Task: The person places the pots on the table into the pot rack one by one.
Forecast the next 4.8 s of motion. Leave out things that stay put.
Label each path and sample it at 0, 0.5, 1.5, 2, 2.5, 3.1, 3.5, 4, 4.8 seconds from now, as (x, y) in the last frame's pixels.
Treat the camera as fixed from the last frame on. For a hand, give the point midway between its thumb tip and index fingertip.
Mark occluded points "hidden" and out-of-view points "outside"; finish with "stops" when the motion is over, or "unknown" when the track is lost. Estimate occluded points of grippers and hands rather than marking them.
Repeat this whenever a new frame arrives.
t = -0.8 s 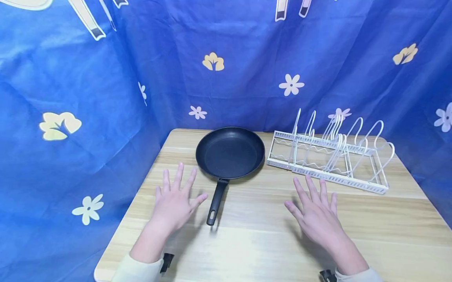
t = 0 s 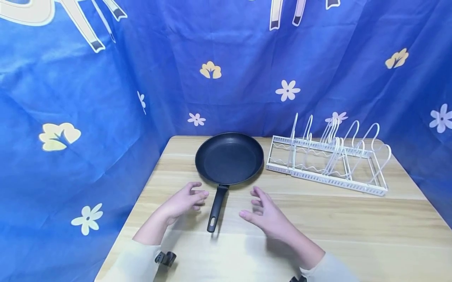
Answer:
black frying pan: (230, 160) (229, 160) (230, 160) (231, 159) (234, 150) (243, 135) (251, 124) (270, 118) (303, 111)
left hand: (193, 189) (208, 191) (217, 196) (220, 194) (223, 189) (229, 183) (240, 179) (256, 179) (280, 183)
right hand: (237, 198) (212, 213) (200, 216) (205, 216) (207, 216) (213, 213) (226, 211) (241, 213) (256, 210)

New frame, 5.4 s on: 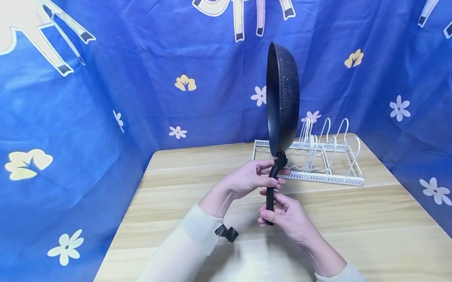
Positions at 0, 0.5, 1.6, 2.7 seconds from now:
black frying pan: (283, 103) (288, 107) (279, 129) (280, 132)
left hand: (271, 176) (273, 174) (266, 178) (263, 181)

